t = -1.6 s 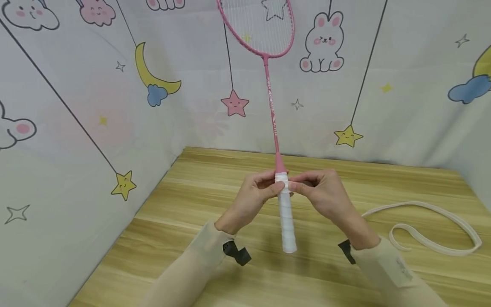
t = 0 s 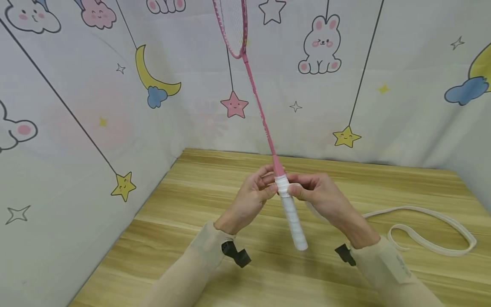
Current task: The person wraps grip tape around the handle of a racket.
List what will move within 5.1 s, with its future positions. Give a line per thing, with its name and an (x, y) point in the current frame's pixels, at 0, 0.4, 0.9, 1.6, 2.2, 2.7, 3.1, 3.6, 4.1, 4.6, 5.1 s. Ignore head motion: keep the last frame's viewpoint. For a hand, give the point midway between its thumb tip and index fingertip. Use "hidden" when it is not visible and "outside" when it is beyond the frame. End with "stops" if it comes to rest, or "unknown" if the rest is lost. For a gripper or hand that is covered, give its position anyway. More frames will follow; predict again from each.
pink badminton racket: (259, 101) (265, 100) (259, 99) (244, 99) (246, 104) (248, 107) (250, 112) (252, 112) (251, 107) (256, 105) (266, 104)
white grip tape strip: (427, 211) (427, 211) (425, 211) (421, 212) (422, 213) (421, 213) (421, 213) (420, 213) (421, 213) (420, 215) (414, 216)

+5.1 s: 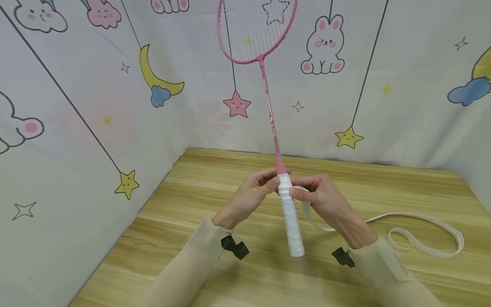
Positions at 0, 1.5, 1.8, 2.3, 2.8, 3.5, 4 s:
pink badminton racket: (269, 104) (261, 105) (255, 106) (252, 102) (256, 103) (257, 101) (271, 102)

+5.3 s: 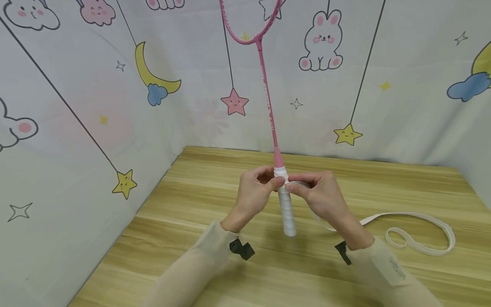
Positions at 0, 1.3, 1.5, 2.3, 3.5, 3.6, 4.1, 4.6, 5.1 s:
pink badminton racket: (269, 94) (265, 100) (264, 101) (274, 99) (281, 88) (278, 89) (273, 91) (268, 100) (263, 94)

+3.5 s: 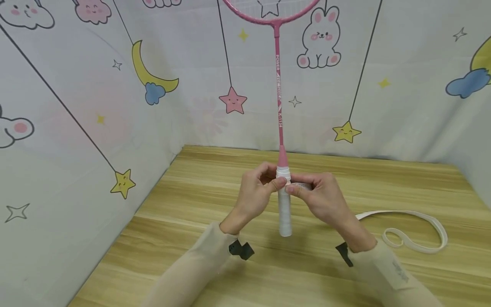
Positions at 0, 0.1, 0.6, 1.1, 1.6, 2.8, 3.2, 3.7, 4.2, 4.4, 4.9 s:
pink badminton racket: (279, 86) (276, 87) (271, 90) (266, 98) (261, 92) (266, 94) (273, 94) (271, 91) (271, 91) (268, 91) (263, 94)

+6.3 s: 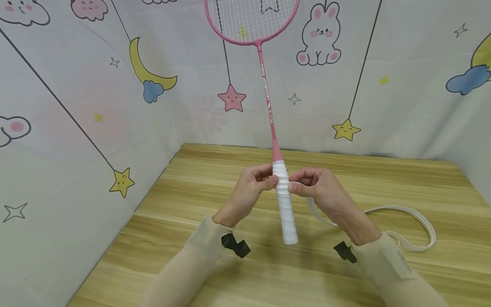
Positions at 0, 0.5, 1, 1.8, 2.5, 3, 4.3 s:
pink badminton racket: (267, 94) (263, 93) (270, 93) (278, 90) (281, 90) (278, 91) (267, 90)

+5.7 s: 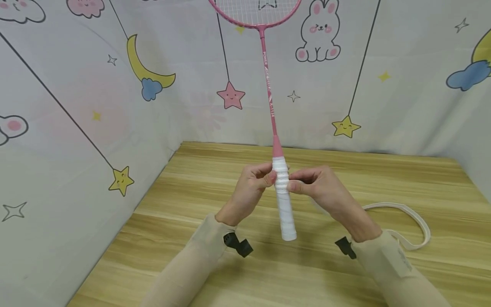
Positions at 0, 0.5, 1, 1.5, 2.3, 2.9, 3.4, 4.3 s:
pink badminton racket: (269, 86) (267, 80) (280, 82) (273, 88) (261, 89) stops
white grip tape strip: (385, 205) (380, 206) (377, 206) stops

